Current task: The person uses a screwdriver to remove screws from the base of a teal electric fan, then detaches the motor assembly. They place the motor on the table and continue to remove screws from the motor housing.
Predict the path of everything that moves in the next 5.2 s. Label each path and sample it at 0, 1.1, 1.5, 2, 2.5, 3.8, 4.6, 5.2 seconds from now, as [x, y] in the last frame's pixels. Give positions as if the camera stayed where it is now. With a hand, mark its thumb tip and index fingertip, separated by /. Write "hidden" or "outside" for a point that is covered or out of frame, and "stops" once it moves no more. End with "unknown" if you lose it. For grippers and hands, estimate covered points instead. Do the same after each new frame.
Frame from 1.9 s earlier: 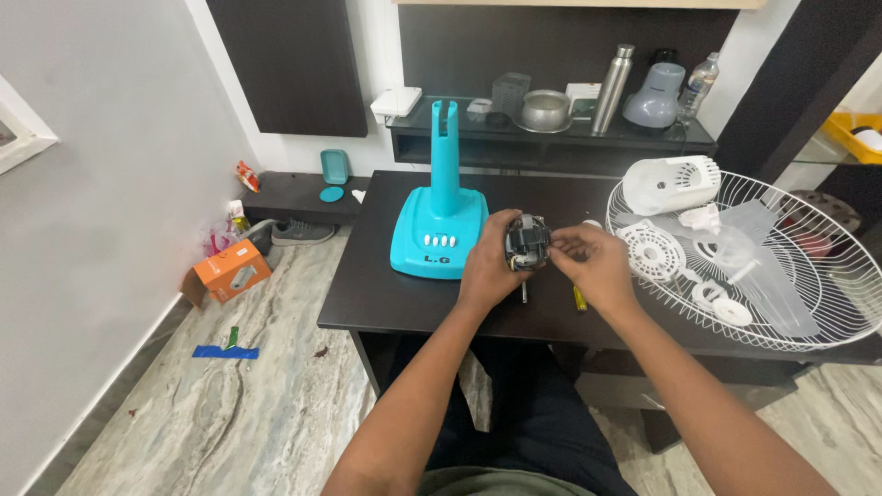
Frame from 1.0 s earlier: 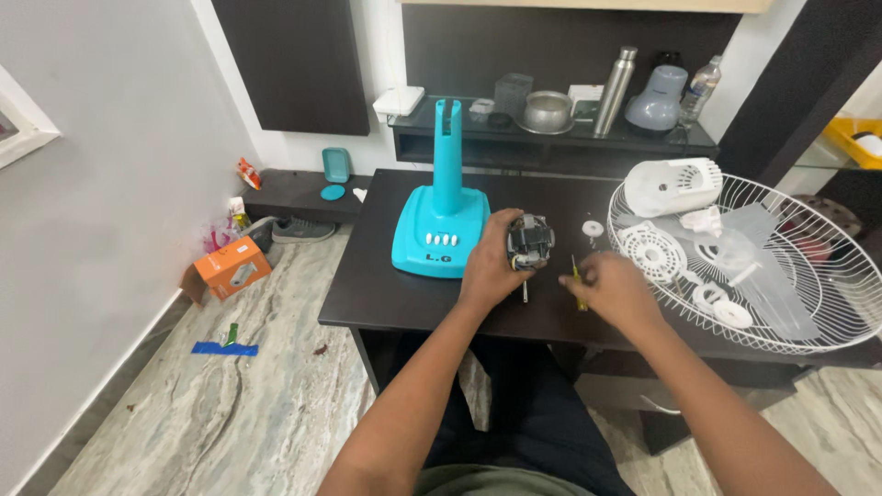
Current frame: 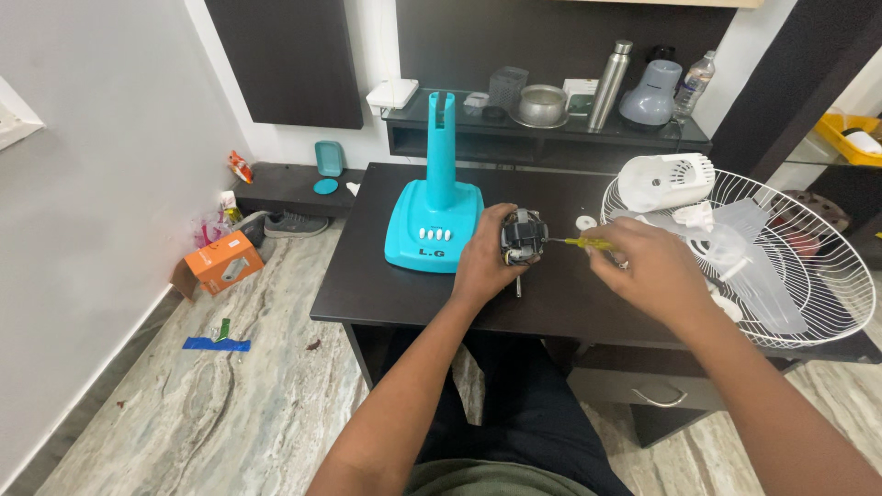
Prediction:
yellow-handled screwdriver: [590, 242] [579, 245] stops
right hand: [592, 257]/[586, 239] [576, 261]/[577, 241] [568, 259]/[577, 238] [568, 255]/[585, 238] [568, 252]/[585, 239] [567, 257]/[583, 235] [566, 250]/[588, 236] [562, 247]/[589, 240]

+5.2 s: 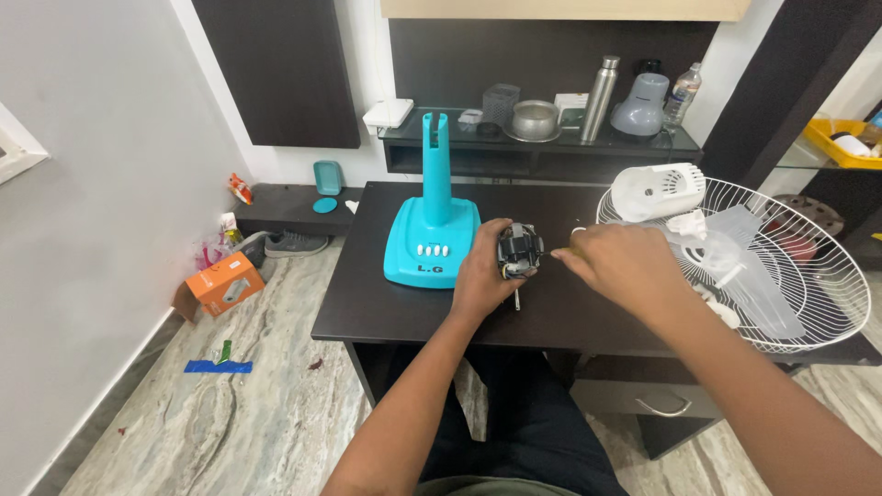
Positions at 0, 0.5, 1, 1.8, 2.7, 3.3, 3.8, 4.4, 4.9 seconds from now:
right hand: [557, 258]/[583, 251] [555, 259]/[584, 255] [570, 263]/[582, 245] [574, 265]/[580, 241] [574, 262]/[579, 248] [564, 269]/[575, 256] stops

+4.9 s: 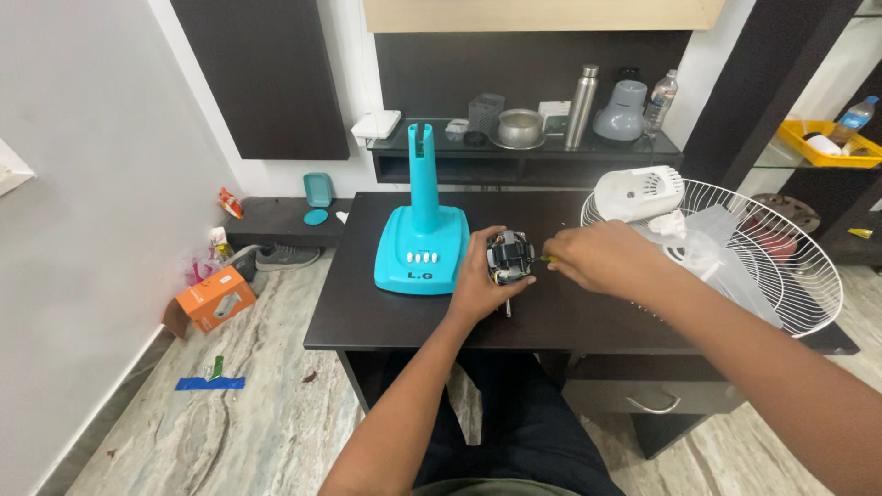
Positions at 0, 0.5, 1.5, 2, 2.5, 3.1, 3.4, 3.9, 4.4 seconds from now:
black and silver fan motor: [510, 256] [511, 255] [535, 281] [536, 287] [535, 287] [536, 289] [528, 286] [508, 267] [503, 261]
yellow-handled screwdriver: [551, 258] [551, 251] [580, 292] [584, 310] [590, 304] [572, 311] [567, 308] [574, 282] [559, 275]
left hand: [531, 280]/[502, 229] [528, 279]/[502, 231] [532, 309]/[543, 257] [531, 313]/[544, 265] [531, 310]/[541, 262] [531, 313]/[540, 263] [529, 310]/[535, 262] [528, 287]/[507, 242] [527, 279]/[500, 236]
right hand: [552, 271]/[558, 258] [554, 268]/[549, 257] [576, 304]/[574, 292] [573, 319]/[571, 304] [576, 311]/[571, 303] [581, 306]/[575, 322] [575, 305]/[569, 321] [570, 294]/[565, 277] [559, 289]/[556, 271]

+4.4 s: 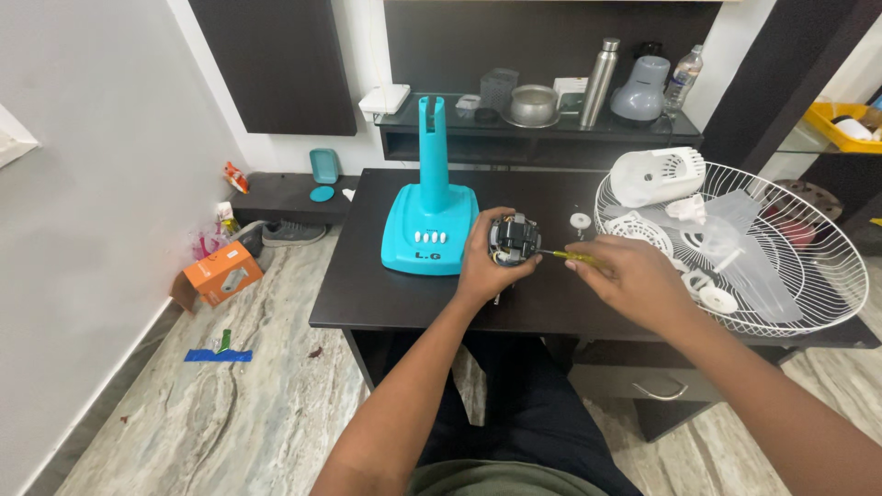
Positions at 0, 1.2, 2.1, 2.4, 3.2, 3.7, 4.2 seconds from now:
yellow-handled screwdriver: [572, 256] [573, 265] [574, 265] [573, 263] [577, 274] [579, 275] [586, 277]
right hand: [572, 270]/[569, 251] [570, 277]/[571, 263] [570, 273]/[571, 260] [569, 272]/[572, 260] [569, 278]/[573, 272] [565, 275]/[571, 272] [592, 286]/[591, 269]

